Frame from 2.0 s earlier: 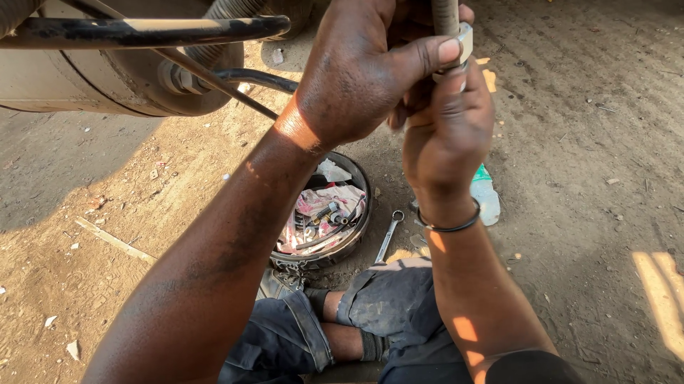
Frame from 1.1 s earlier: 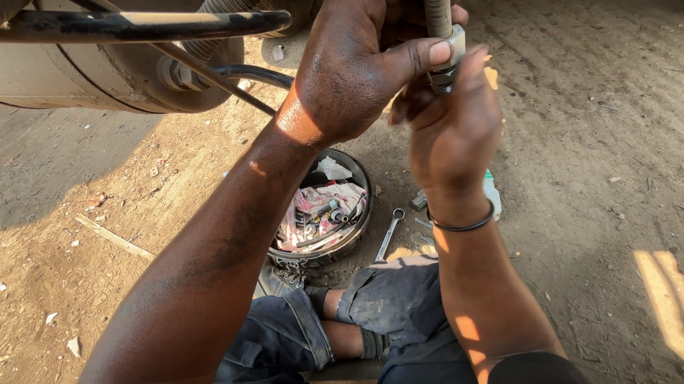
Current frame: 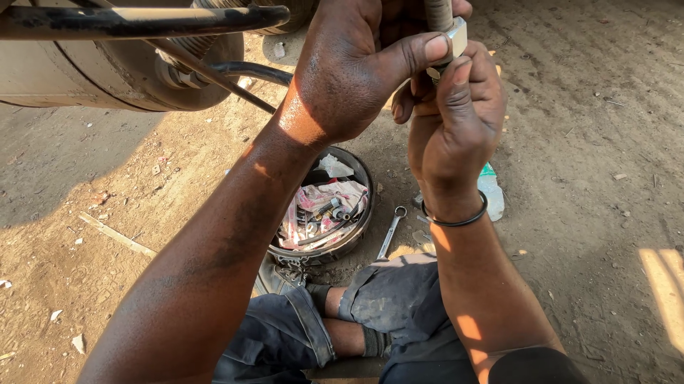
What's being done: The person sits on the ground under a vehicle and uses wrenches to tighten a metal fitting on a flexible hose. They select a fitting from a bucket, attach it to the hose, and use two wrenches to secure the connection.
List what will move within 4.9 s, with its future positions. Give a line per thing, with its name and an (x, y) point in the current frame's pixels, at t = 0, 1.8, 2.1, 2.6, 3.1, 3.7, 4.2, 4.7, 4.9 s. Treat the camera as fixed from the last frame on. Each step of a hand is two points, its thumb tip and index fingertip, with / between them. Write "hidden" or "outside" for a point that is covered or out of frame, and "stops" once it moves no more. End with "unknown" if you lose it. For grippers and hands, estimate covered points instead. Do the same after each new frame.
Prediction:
threaded metal hose fitting: (440, 73) (430, 78) (430, 89) (433, 84) (437, 79) (442, 85) hidden hidden hidden
grey flexible hose with hex nut: (445, 30) hidden (436, 65) (455, 57) (438, 54) (442, 63) hidden hidden hidden
right hand: (468, 67)/(430, 67) (461, 73)/(420, 47) (459, 86)/(420, 50) (470, 89)/(427, 59) (426, 75)/(417, 45) (402, 48)/(415, 71) (393, 92)/(405, 93) (406, 211)/(411, 203) (422, 227)/(431, 222)

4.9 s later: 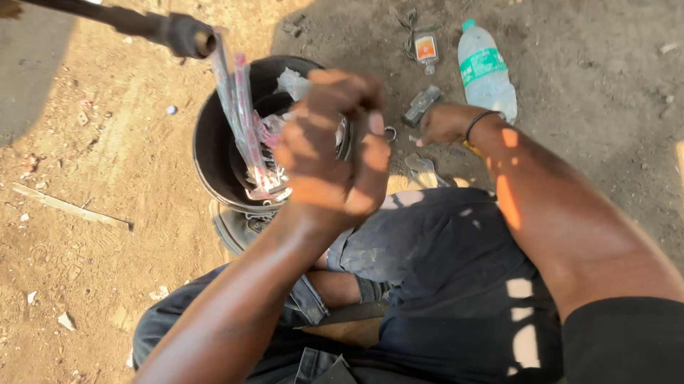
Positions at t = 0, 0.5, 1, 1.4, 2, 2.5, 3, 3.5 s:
long silver ring spanner: (390, 137) (379, 167) (385, 171) (409, 141) (369, 91) (401, 103) (473, 74) (432, 197)
silver open-end wrench: (432, 178) (432, 178) (437, 176) (455, 161) (382, 146) (355, 117) (291, 140) (465, 18)
left hand: (361, 122)/(359, 121) (372, 188)/(367, 187) (376, 190)/(374, 185) (399, 156)/(392, 143) (389, 71)/(390, 76) (377, 75)/(397, 63) (305, 11)/outside outside
right hand: (417, 146)/(425, 139) (440, 183)/(453, 177) (464, 227)/(470, 218) (465, 198)/(469, 189) (386, 102)/(365, 90) (371, 142)/(367, 112) (471, 88)/(454, 82) (456, 24)/(441, 15)

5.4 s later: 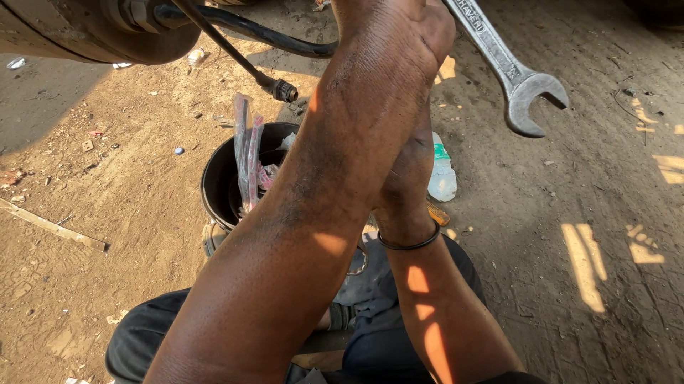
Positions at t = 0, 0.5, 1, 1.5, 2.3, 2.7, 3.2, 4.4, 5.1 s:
long silver ring spanner: (359, 256) (354, 254) (369, 137) (383, 132) (349, 114) (348, 107) (329, 104) (350, 107) (332, 108)
silver open-end wrench: hidden hidden (500, 22) (505, 26) (519, 14) (515, 6) outside (410, 19) (427, 57)
right hand: (381, 110)/(379, 86) (479, 54)/(396, 42) outside/(375, 21) (524, 5)/(394, 30) outside/(477, 37) (510, 3)/(493, 37) outside/(483, 17) outside/(380, 9) (430, 92)/(406, 109)

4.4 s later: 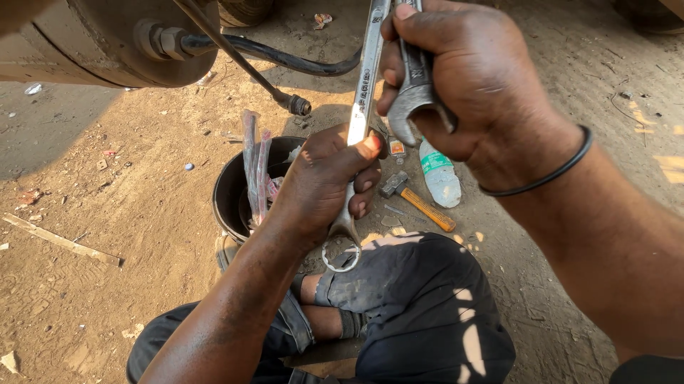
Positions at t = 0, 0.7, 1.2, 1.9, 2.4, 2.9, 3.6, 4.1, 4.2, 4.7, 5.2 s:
long silver ring spanner: (359, 119) (341, 121) (313, 123) (310, 126) (360, 137) (335, 134) (317, 134) (311, 135) (307, 135) stops
silver open-end wrench: (414, 37) (430, 70) (565, 26) (509, 20) (405, 32) (458, 49) (573, 13) (547, 17) (543, 18) (554, 13) (524, 20)
left hand: (377, 141)/(376, 158) (353, 154)/(353, 174) (315, 153)/(322, 169) (312, 156)/(314, 183) (379, 154)/(373, 173) (349, 153)/(342, 177) (328, 160)/(320, 188) (321, 160)/(305, 187) (318, 159)/(306, 185) (315, 158)/(302, 189) (309, 160)/(309, 185)
right hand: (403, 1)/(385, 29) (435, 103)/(412, 119) (492, 14)/(497, 28) (495, 18)/(472, 25) (391, 23)/(380, 20) (468, 75)/(443, 64) (499, 33)/(461, 48) (494, 32)/(456, 51) (494, 35)/(456, 53) (485, 38)/(446, 56) (493, 32)/(455, 52)

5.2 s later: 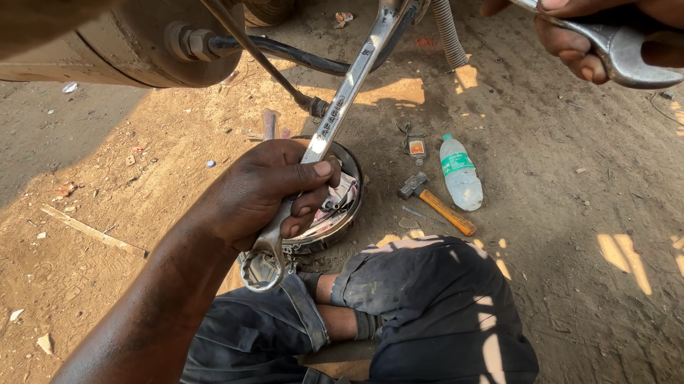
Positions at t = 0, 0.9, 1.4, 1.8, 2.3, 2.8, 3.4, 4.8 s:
long silver ring spanner: (323, 134) (348, 144) (327, 133) (304, 135) (313, 135) (318, 137) (367, 139) (359, 256)
silver open-end wrench: (559, 17) (438, 47) (438, 79) (539, 31) (550, 28) (529, 41) (429, 73) (403, 48)
left hand: (330, 161)/(329, 186) (369, 164)/(343, 202) (346, 155)/(331, 183) (318, 156)/(303, 189) (319, 164)/(308, 189) (329, 159)/(309, 187) (384, 167)/(377, 190) (391, 165)/(394, 169)
right hand: (524, 30)/(482, 51) (444, 45)/(429, 52) (442, 100)/(423, 86) (543, 30)/(494, 35) (522, 32)/(475, 43) (520, 45)/(477, 39) (419, 114)/(408, 90) (400, 68)/(393, 43)

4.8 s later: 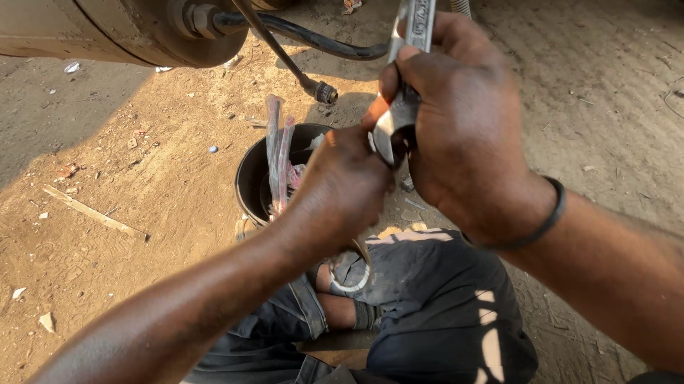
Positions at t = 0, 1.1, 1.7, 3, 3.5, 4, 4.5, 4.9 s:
long silver ring spanner: (361, 247) (323, 118) (363, 122) (358, 126) (367, 121) (339, 130) (324, 130) (345, 143)
silver open-end wrench: (416, 32) (542, 23) (409, 32) (456, 53) (473, 85) (622, 25) (554, 42) (509, 70)
left hand: (398, 155)/(401, 159) (328, 144)/(326, 175) (392, 133)/(394, 167) (369, 157)/(359, 186) (380, 148)/(374, 183) (344, 154)/(332, 188) (329, 156)/(325, 187) (350, 162)/(340, 195)
right hand: (412, 54)/(406, 27) (557, 30)/(511, 35) (410, 41)/(392, 25) (459, 62)/(439, 58) (488, 119)/(465, 97) (613, 14)/(558, 30) (567, 54)/(517, 55) (515, 82)/(489, 75)

